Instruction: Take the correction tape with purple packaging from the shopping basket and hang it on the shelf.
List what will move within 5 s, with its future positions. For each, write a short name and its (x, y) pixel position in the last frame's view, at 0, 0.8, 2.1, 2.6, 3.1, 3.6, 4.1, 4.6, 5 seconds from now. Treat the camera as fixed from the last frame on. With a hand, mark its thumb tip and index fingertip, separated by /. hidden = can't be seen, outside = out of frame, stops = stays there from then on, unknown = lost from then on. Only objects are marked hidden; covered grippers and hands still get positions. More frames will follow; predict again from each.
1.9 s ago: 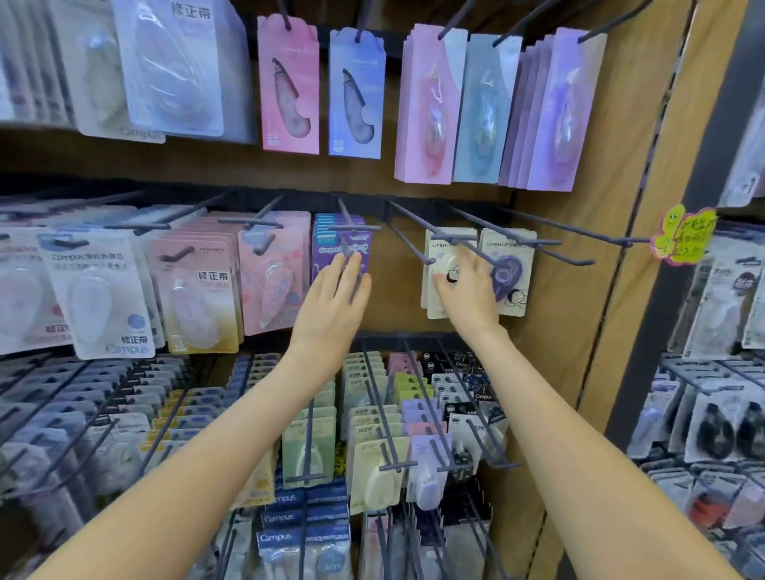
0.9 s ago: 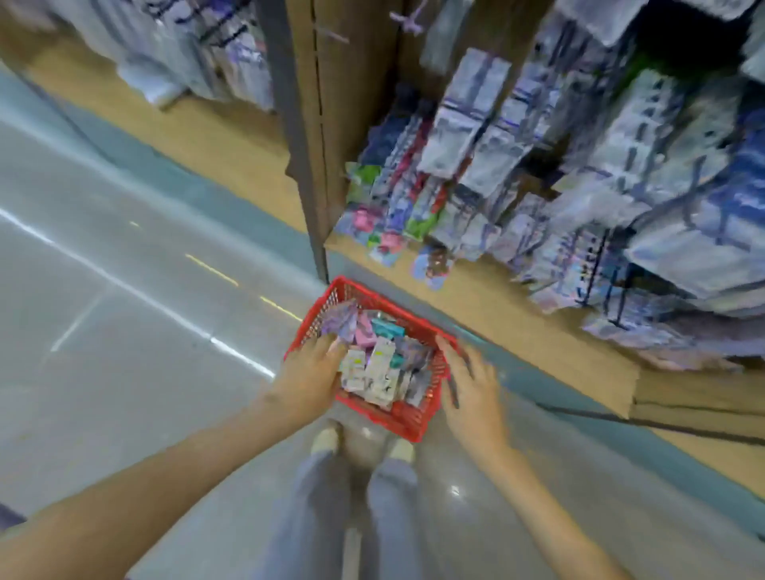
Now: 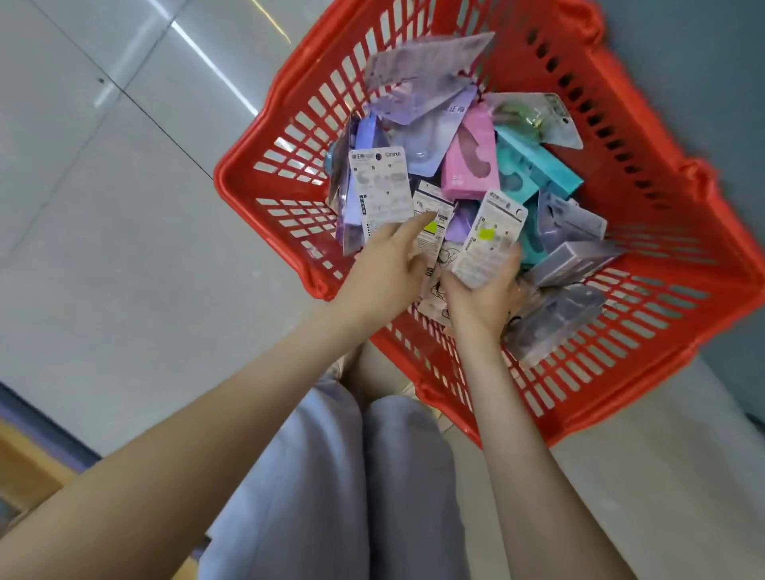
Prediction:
cream Campus correction tape pack: (488, 242) (388, 224) hidden hidden hidden hidden hidden hidden hidden
left hand: (417, 254)/(429, 206) (421, 246)/(389, 223) unknown
right hand: (440, 265)/(504, 236) (450, 301)/(504, 277) unknown

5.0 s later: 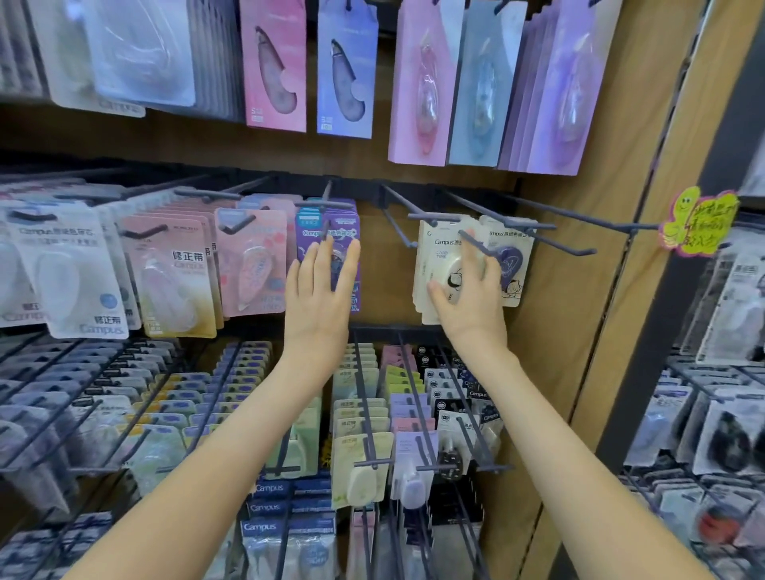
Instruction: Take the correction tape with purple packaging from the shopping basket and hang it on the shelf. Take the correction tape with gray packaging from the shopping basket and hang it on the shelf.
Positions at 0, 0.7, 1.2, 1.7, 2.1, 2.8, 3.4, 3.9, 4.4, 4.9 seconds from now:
cream Campus correction tape pack: (452, 270) (431, 278) stops
left hand: (327, 319)/(344, 246) (245, 554)/(254, 495) outside outside outside outside outside outside outside outside
right hand: (434, 276)/(466, 230) (294, 551)/(333, 473) outside outside outside outside outside outside outside outside

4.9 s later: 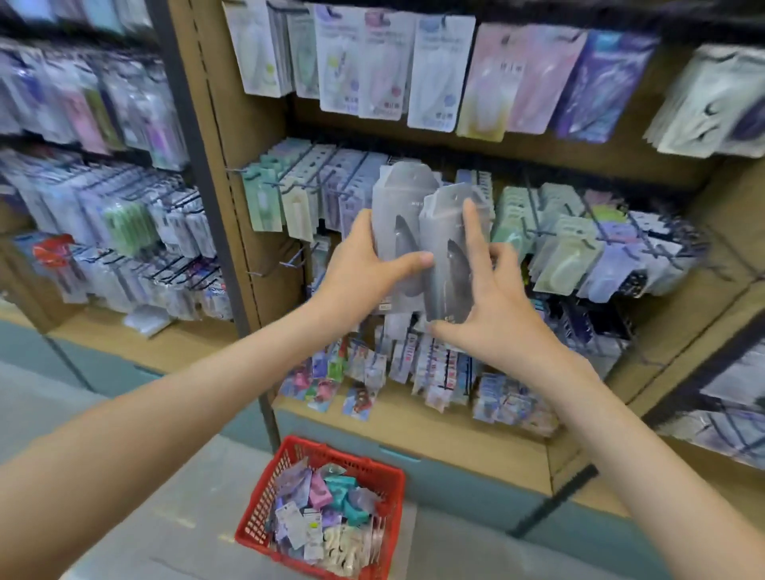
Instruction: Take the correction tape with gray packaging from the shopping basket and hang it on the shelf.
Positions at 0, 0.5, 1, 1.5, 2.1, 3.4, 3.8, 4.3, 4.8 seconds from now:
gray correction tape box: (403, 237) (461, 18) outside outside outside outside outside outside outside
gray correction tape box: (453, 254) (513, 10) outside outside outside outside outside outside outside
left hand: (430, 250)/(401, 215) (488, 19)/outside outside outside outside outside outside outside outside
right hand: (423, 317)/(478, 199) (469, 36)/outside outside outside outside outside outside outside outside

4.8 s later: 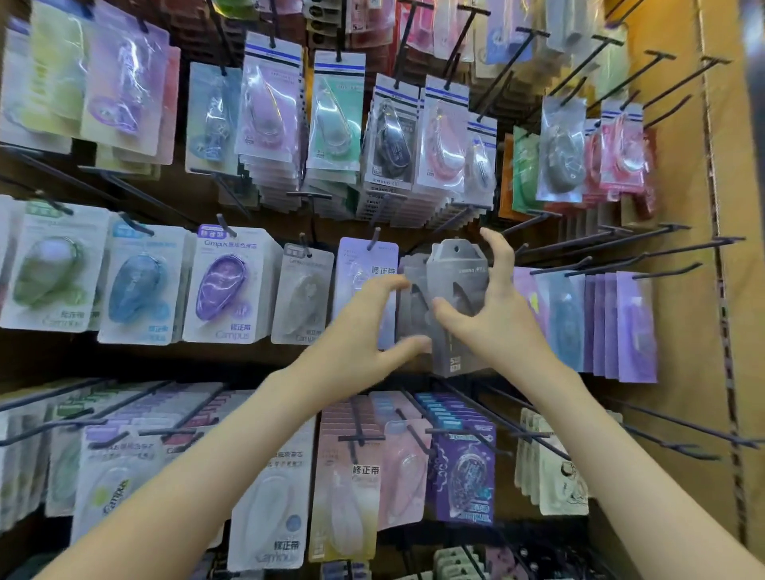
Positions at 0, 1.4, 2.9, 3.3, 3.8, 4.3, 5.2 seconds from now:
gray correction tape box: (459, 307) (484, 292) (428, 291) (433, 313) stops
left hand: (425, 339)/(413, 283) (386, 329)/(383, 270) (395, 319)/(396, 271) (297, 462)/(299, 408) unknown
right hand: (434, 298)/(479, 225) (454, 273)/(464, 223) (393, 311)/(441, 253) (340, 466)/(363, 400) outside unknown

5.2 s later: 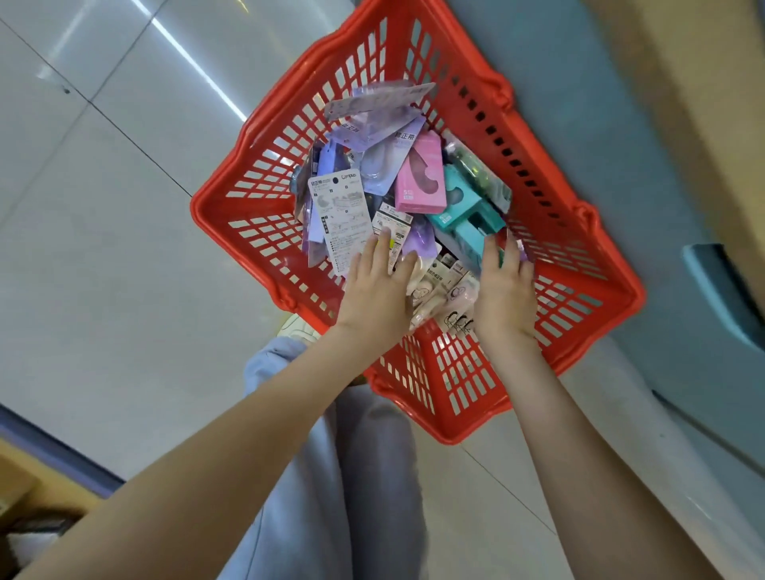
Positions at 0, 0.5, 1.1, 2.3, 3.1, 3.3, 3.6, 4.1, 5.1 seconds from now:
teal correction tape box: (475, 239) (380, 272) (347, 253) hidden hidden hidden hidden hidden hidden
purple correction tape on white card: hidden (446, 273) (421, 286) hidden hidden hidden hidden hidden hidden
lavender correction tape blister pack: hidden (467, 256) (395, 230) hidden hidden hidden hidden hidden hidden
left hand: (408, 293)/(413, 242) (391, 240)/(411, 262) (382, 273)/(375, 262) unknown
right hand: (495, 285)/(497, 233) (411, 329)/(417, 265) (412, 297)/(404, 254) unknown

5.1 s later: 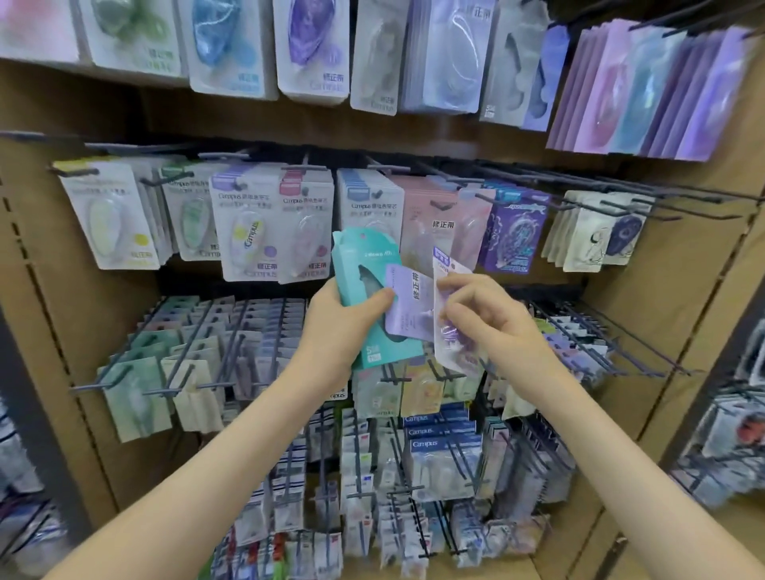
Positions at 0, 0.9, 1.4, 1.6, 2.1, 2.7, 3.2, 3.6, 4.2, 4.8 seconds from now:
teal correction tape box: (374, 297) (285, 197) (167, 146) (127, 105) outside outside (318, 93) (417, 61) (378, 52) (431, 56)
purple correction tape on white card: (454, 311) (391, 237) (365, 219) (346, 92) outside (309, 1) stops
lavender correction tape blister pack: (412, 305) (333, 217) (252, 184) (226, 152) outside (150, 57) (394, 126) (562, 54) (484, 7) (465, 19)
left hand: (388, 292)/(385, 278) (305, 200)/(293, 172) (198, 152)/(168, 110) (170, 112)/(135, 63) outside outside (333, 78)/(334, 63) (437, 45)/(422, 27) (401, 40)/(382, 17) (439, 25)/(449, 26)
right hand: (443, 313)/(435, 319) (354, 255)/(377, 153) (324, 240)/(342, 130) (301, 133)/outside (278, 3)/outside outside (382, 177)/(367, 61) (533, 56)/outside (456, 10)/outside (454, 28)/outside

